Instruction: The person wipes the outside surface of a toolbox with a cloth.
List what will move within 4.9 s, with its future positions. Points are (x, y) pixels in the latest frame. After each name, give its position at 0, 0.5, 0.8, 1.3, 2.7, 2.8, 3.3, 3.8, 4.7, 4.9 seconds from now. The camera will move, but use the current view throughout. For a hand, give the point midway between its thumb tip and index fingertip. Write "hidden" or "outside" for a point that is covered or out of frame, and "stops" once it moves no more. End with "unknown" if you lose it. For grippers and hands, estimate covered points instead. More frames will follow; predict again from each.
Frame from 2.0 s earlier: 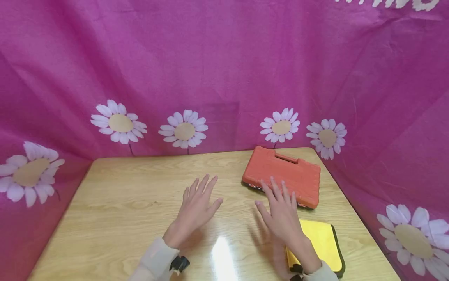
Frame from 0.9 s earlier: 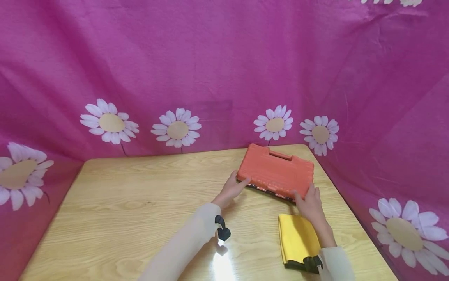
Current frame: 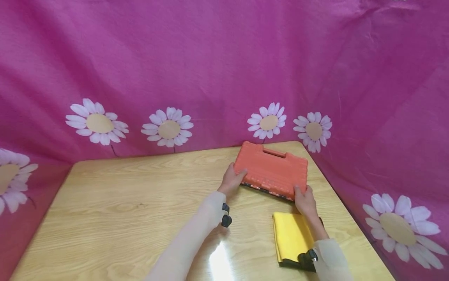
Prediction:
orange-red plastic toolbox: (272, 171) (271, 171) (270, 171) (269, 170) (246, 172) (244, 174) (235, 182) (226, 192) (220, 209) (219, 212)
left hand: (242, 164) (242, 165) (242, 165) (241, 165) (212, 174) (210, 176) (201, 190) (191, 201) (184, 222) (184, 225)
right hand: (300, 183) (298, 184) (298, 183) (299, 182) (283, 181) (282, 182) (275, 190) (266, 197) (260, 211) (259, 213)

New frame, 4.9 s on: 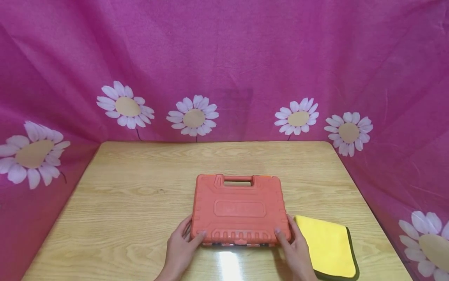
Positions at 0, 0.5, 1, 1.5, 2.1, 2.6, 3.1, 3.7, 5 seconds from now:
yellow cloth with dark trim: (326, 247) (326, 247) (326, 247) (326, 247) (326, 247) (326, 247) (326, 247) (326, 247) (293, 207)
left hand: (204, 218) (202, 221) (202, 222) (198, 202) (200, 198) stops
right hand: (282, 215) (279, 219) (279, 219) (279, 218) (279, 218) (289, 213) (299, 226) (303, 229) (295, 190)

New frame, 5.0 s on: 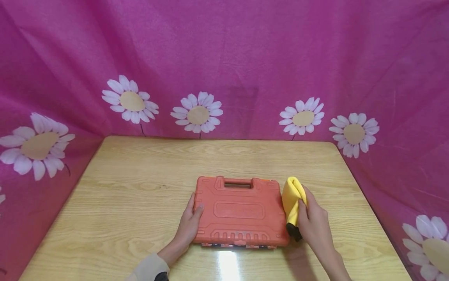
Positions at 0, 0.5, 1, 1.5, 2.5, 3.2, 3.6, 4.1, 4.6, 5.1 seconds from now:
yellow cloth with dark trim: (297, 207) (272, 194) (244, 190) (227, 191) (224, 190) (238, 191) (247, 192) (261, 192) (269, 193) (273, 194)
right hand: (299, 190) (263, 179) (230, 183) (211, 191) (206, 197) unknown

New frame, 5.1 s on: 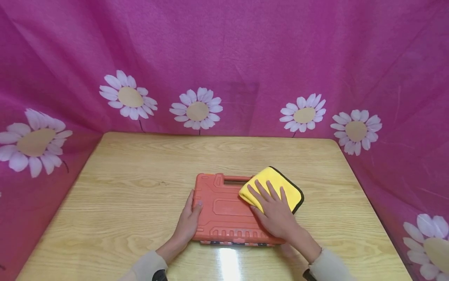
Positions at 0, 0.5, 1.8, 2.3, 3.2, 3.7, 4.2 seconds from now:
yellow cloth with dark trim: (272, 193) (260, 195) (217, 196) (215, 203) (228, 211) (248, 214) (268, 216)
right hand: (251, 194) (240, 198) (200, 201) (196, 210) (211, 222) (228, 224) (248, 225)

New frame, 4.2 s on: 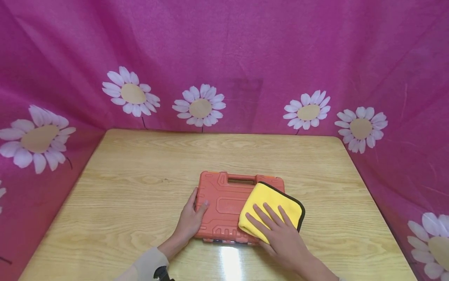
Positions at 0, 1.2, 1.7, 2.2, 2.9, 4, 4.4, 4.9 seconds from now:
yellow cloth with dark trim: (272, 214) (247, 178) (228, 174) (224, 173) (233, 174) (257, 173) (265, 174) (273, 177)
right hand: (251, 223) (238, 166) (214, 165) (207, 171) (218, 170) (246, 170) (255, 169) (268, 167)

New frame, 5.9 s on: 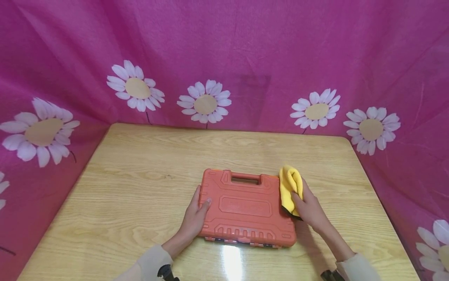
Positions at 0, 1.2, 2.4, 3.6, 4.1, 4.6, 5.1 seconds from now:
yellow cloth with dark trim: (292, 192) (297, 218) (265, 220) (223, 234) (230, 237) (249, 240) (263, 242)
right hand: (293, 180) (298, 208) (259, 220) (212, 246) (220, 247) (236, 251) (250, 254)

